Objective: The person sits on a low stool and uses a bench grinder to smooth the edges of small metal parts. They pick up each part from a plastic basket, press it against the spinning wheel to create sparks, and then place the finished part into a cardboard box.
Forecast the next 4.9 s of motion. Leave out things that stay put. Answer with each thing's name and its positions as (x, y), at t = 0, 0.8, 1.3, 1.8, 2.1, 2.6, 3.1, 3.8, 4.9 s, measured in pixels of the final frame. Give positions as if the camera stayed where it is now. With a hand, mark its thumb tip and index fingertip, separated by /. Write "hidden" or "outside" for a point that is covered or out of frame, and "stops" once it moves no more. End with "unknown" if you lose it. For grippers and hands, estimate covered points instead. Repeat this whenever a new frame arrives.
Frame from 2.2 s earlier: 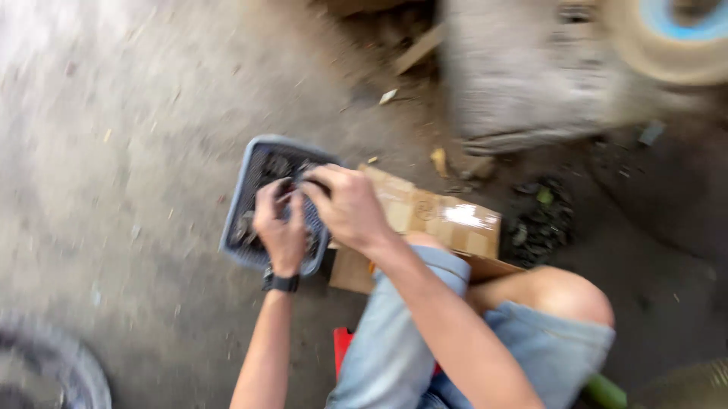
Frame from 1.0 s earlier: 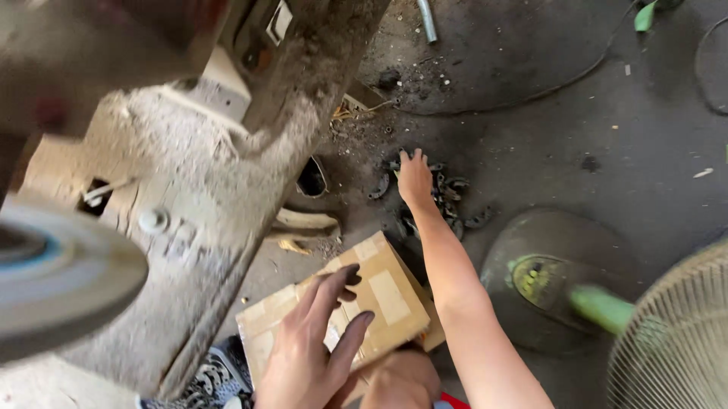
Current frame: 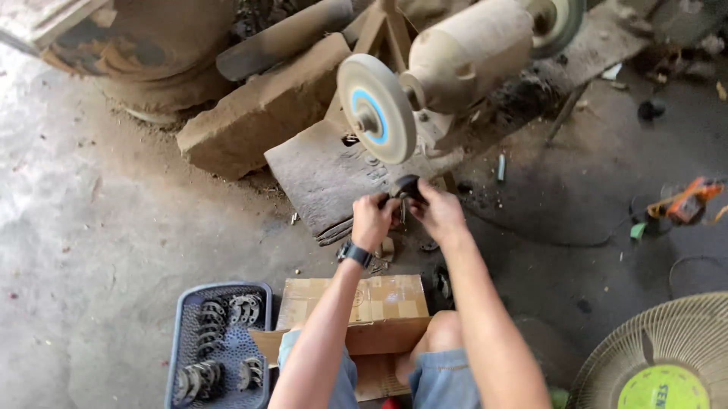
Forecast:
curved metal brake shoe: (405, 186) (377, 177) (378, 175) (374, 178) (367, 175) (372, 175) (370, 176) stops
left hand: (398, 199)/(395, 200) (369, 180)/(365, 173) (368, 180)/(365, 172) (365, 182)/(361, 174) (362, 187)/(356, 181) (366, 188)/(360, 181) (365, 192)/(360, 186) (363, 194)/(359, 187) (361, 194)/(354, 189)
right hand: (422, 181)/(416, 185) (397, 176)/(393, 171) (397, 173)/(390, 170) (392, 174)/(385, 172) (385, 172)/(379, 170) (388, 172)/(382, 170) (385, 173)/(380, 172) stops

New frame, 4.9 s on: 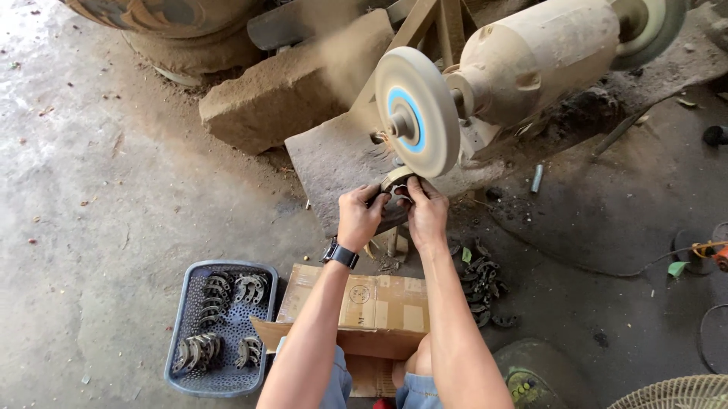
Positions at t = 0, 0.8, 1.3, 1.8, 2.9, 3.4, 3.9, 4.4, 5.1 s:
curved metal brake shoe: (396, 177) (387, 173) (390, 175) (389, 175) (382, 175) (409, 180) (416, 184) (418, 184) (407, 178)
left hand: (388, 195)/(382, 188) (375, 191)/(371, 181) (378, 194)/(372, 181) (380, 192)/(374, 181) (368, 192)/(366, 183) (398, 188)/(394, 184) (406, 181)/(403, 176) (407, 184)/(404, 182) (394, 187)/(393, 183)
right hand: (412, 178)/(406, 173) (400, 174)/(392, 173) (404, 177)/(398, 173) (405, 175)/(400, 172) (395, 179)/(388, 174) (431, 185)/(425, 180) (442, 178)/(435, 174) (441, 179)/(432, 174) (428, 181)/(421, 181)

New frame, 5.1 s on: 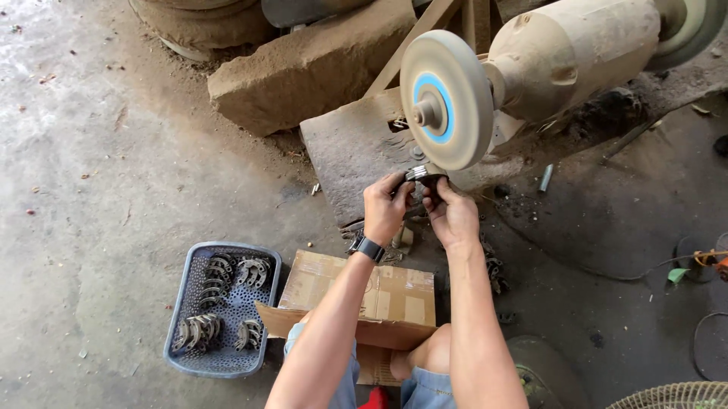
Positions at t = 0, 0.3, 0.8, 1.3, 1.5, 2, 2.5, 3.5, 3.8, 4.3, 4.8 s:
curved metal brake shoe: (422, 174) (438, 178) (433, 187) (435, 187) (423, 173) (439, 181) (438, 178) (417, 173) (415, 170) stops
left hand: (410, 182)/(409, 178) (428, 181)/(425, 173) (425, 183)/(423, 176) (428, 181)/(428, 175) (414, 179)/(413, 174) (431, 181)/(428, 172) (432, 179)/(426, 167) (410, 184)/(407, 173) (409, 179)/(405, 167) (408, 182)/(405, 172) (393, 187)/(390, 173)
right hand: (443, 178)/(435, 177) (462, 176)/(452, 174) (455, 181)/(446, 178) (457, 179)/(449, 176) (445, 178)/(441, 174) (461, 176)/(452, 172) (461, 176)/(453, 172) (443, 176)/(435, 173) (440, 174)/(439, 168) (439, 176)/(431, 172) (425, 178)/(420, 173)

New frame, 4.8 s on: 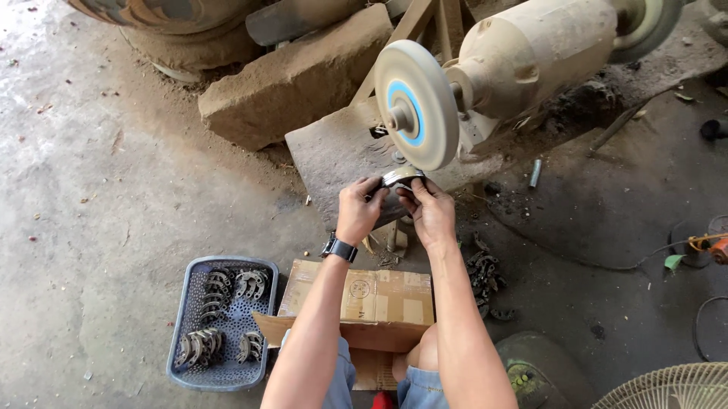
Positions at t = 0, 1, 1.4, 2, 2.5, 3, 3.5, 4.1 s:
curved metal brake shoe: (402, 176) (429, 174) (425, 171) (396, 164) (419, 169) (407, 165) (333, 206) (194, 304)
left hand: (385, 190)/(381, 177) (413, 176)/(410, 174) (411, 175)/(410, 174) (387, 187)/(387, 189) (399, 175)/(403, 161) (390, 179)/(391, 167) (326, 234)/(328, 216) (204, 320)/(195, 310)
right hand: (417, 180)/(411, 176) (444, 181)/(436, 178) (441, 172)/(437, 170) (410, 167)/(403, 164) (435, 176)/(427, 170) (425, 168)/(418, 164) (342, 193)/(332, 194) (146, 322)/(145, 307)

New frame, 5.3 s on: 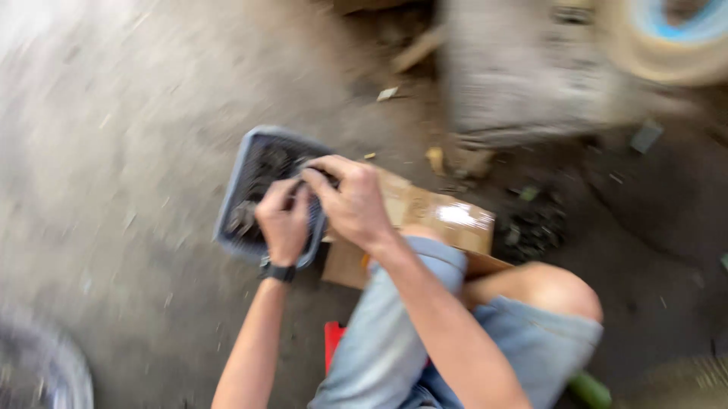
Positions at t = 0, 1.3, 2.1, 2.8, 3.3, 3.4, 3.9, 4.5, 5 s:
curved metal brake shoe: hidden hidden (598, 166) (569, 121) (569, 121) (571, 121) (566, 118) (557, 119) (547, 113)
left hand: (303, 187)/(301, 178) (586, 263)/(589, 247) (586, 170)/(577, 169) (563, 127)/(562, 117) (570, 124)/(570, 113) (570, 125)/(573, 113) (556, 127)/(555, 116) (548, 128)/(546, 117) (528, 131)/(525, 117)
right hand: (308, 173)/(310, 165) (549, 216)/(559, 213) (628, 152)/(610, 156) (588, 129)/(580, 122) (588, 128)/(577, 119) (589, 127)/(578, 117) (587, 123)/(577, 114) (579, 124)/(570, 116) (567, 119)/(555, 111)

